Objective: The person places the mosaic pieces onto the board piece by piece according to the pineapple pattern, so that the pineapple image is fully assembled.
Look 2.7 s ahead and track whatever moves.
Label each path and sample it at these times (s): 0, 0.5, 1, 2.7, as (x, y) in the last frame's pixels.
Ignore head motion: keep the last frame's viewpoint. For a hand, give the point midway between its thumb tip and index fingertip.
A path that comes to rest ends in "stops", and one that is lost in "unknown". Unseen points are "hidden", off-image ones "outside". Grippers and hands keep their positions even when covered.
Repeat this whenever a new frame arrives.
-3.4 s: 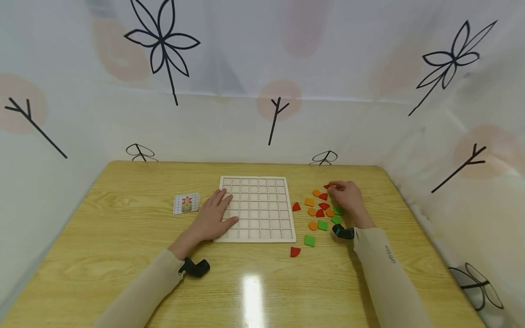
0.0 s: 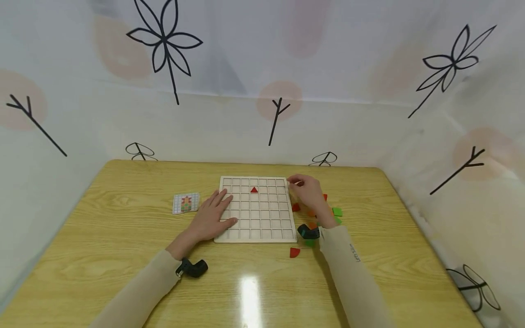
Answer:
orange square mosaic piece: (309, 203) (309, 203) (308, 202) (254, 193)

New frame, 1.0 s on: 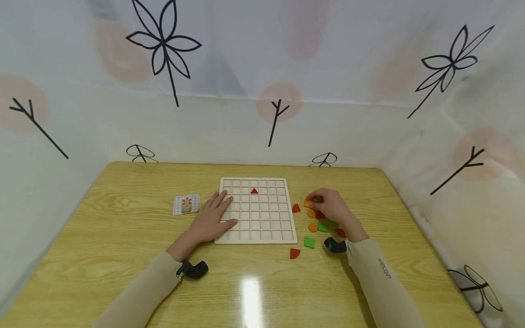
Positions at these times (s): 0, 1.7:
orange square mosaic piece: (308, 203) (254, 194)
right hand: (319, 203) (267, 195)

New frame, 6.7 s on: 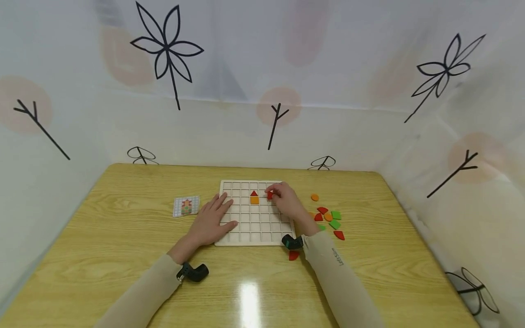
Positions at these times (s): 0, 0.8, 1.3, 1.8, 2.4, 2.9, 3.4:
right hand: (281, 195) (274, 200) (273, 198) (299, 194) (333, 204) (331, 210) (334, 206)

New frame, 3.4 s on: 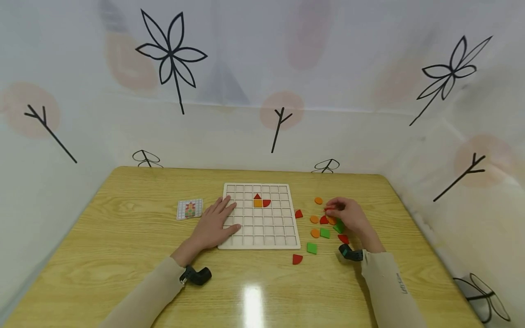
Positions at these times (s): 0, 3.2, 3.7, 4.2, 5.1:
red quarter-circle mosaic piece: (330, 207) (248, 202) stops
right hand: (337, 209) (260, 203) (271, 193) (311, 196) (330, 200)

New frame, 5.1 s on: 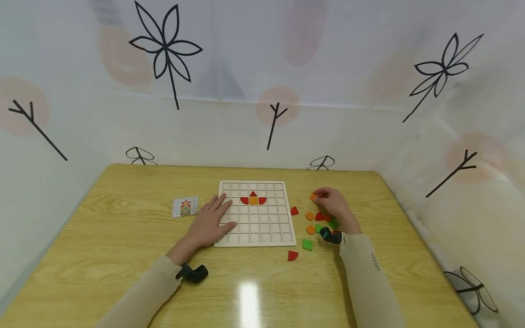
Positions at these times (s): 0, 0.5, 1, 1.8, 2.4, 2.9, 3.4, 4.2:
orange hexagon mosaic piece: (314, 197) (315, 194) (292, 196) (256, 206) stops
right hand: (326, 197) (325, 193) (303, 196) (267, 206) (265, 208) (267, 206) (289, 199) (307, 209)

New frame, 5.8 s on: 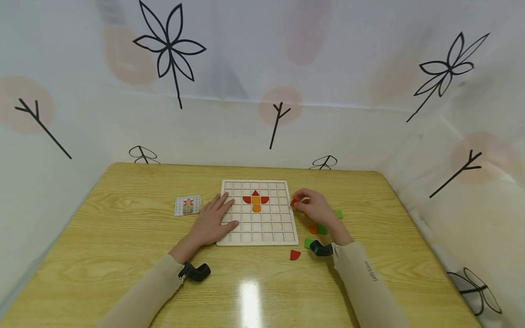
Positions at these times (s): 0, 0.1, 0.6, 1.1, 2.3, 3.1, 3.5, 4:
red quarter-circle mosaic piece: hidden (292, 202) (272, 204) (266, 208) stops

